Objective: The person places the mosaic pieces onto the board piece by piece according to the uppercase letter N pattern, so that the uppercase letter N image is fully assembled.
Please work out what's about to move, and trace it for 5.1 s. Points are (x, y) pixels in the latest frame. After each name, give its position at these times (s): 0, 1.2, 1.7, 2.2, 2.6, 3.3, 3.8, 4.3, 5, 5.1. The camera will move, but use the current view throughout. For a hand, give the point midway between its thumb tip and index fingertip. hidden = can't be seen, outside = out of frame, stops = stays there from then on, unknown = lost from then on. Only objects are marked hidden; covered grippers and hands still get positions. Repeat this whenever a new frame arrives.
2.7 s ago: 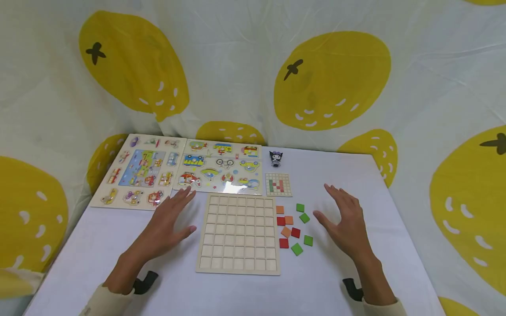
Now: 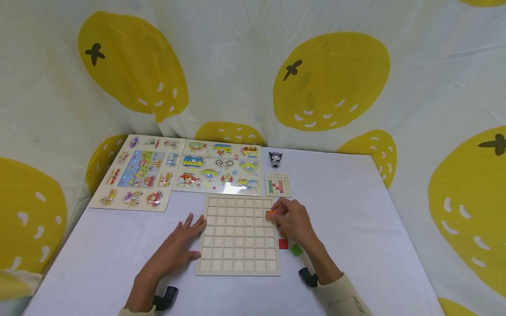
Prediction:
orange square mosaic tile: (270, 214) (254, 213) (249, 221) stops
right hand: (276, 216) (259, 214) (256, 220) (258, 220) (272, 214) (284, 211) (282, 213) (283, 212) (280, 212) (279, 213)

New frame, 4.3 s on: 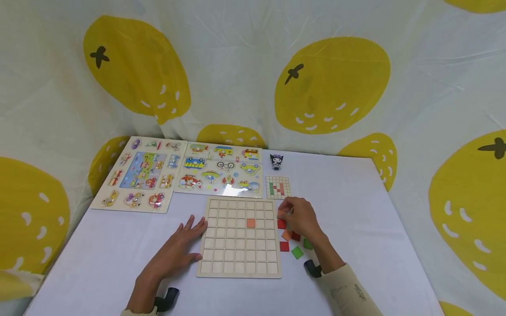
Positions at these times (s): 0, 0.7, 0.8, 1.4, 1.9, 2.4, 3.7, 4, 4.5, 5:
orange square mosaic tile: (281, 213) (277, 216) (274, 216) (262, 224) (253, 231) stops
right hand: (284, 214) (281, 214) (280, 215) (268, 224) (260, 231) (256, 233) (284, 226) (290, 230) (291, 235) (291, 236)

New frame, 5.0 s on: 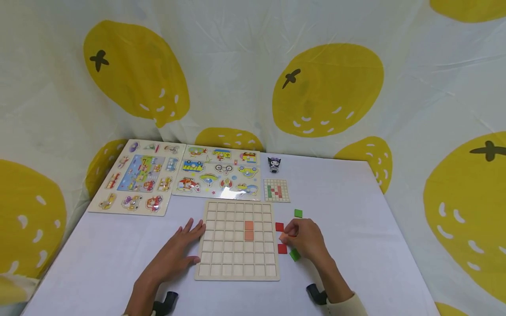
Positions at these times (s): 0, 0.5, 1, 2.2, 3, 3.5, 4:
orange square mosaic tile: (284, 237) (282, 239) (282, 239) (258, 243) (249, 245) stops
right hand: (289, 238) (288, 238) (288, 239) (263, 242) (254, 245) (255, 247) (276, 236)

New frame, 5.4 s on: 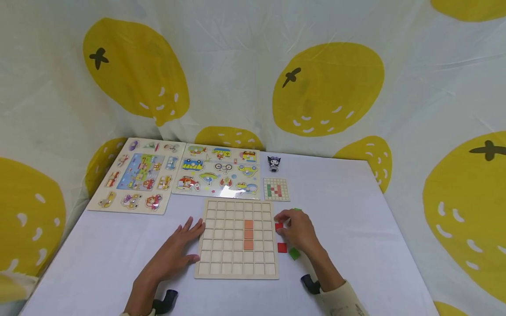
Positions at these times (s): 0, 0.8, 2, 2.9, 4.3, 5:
red square mosaic tile: (279, 226) (280, 229) (265, 243) (249, 255) stops
right hand: (281, 227) (285, 230) (272, 243) (256, 255) (288, 243) (286, 249)

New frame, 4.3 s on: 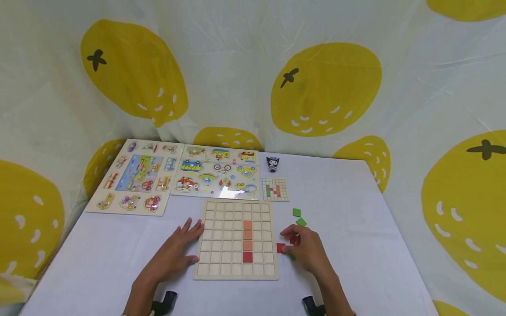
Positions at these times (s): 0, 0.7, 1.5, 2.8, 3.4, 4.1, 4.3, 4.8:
red square mosaic tile: (281, 248) (281, 247) (277, 243) (242, 246) (237, 246) stops
right hand: (287, 244) (285, 249) (282, 241) (249, 247) (244, 245) (248, 246) (253, 244) (275, 242)

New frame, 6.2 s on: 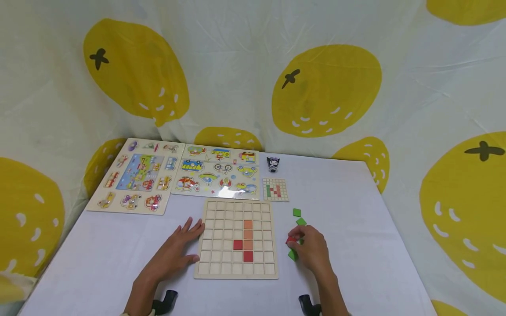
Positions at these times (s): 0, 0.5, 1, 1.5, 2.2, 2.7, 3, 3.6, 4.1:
red square mosaic tile: (292, 240) (284, 238) (270, 238) (251, 237) (232, 234) stops
right hand: (294, 242) (288, 237) (276, 237) (257, 238) (238, 234) (234, 232) (234, 234) (240, 234) (262, 236)

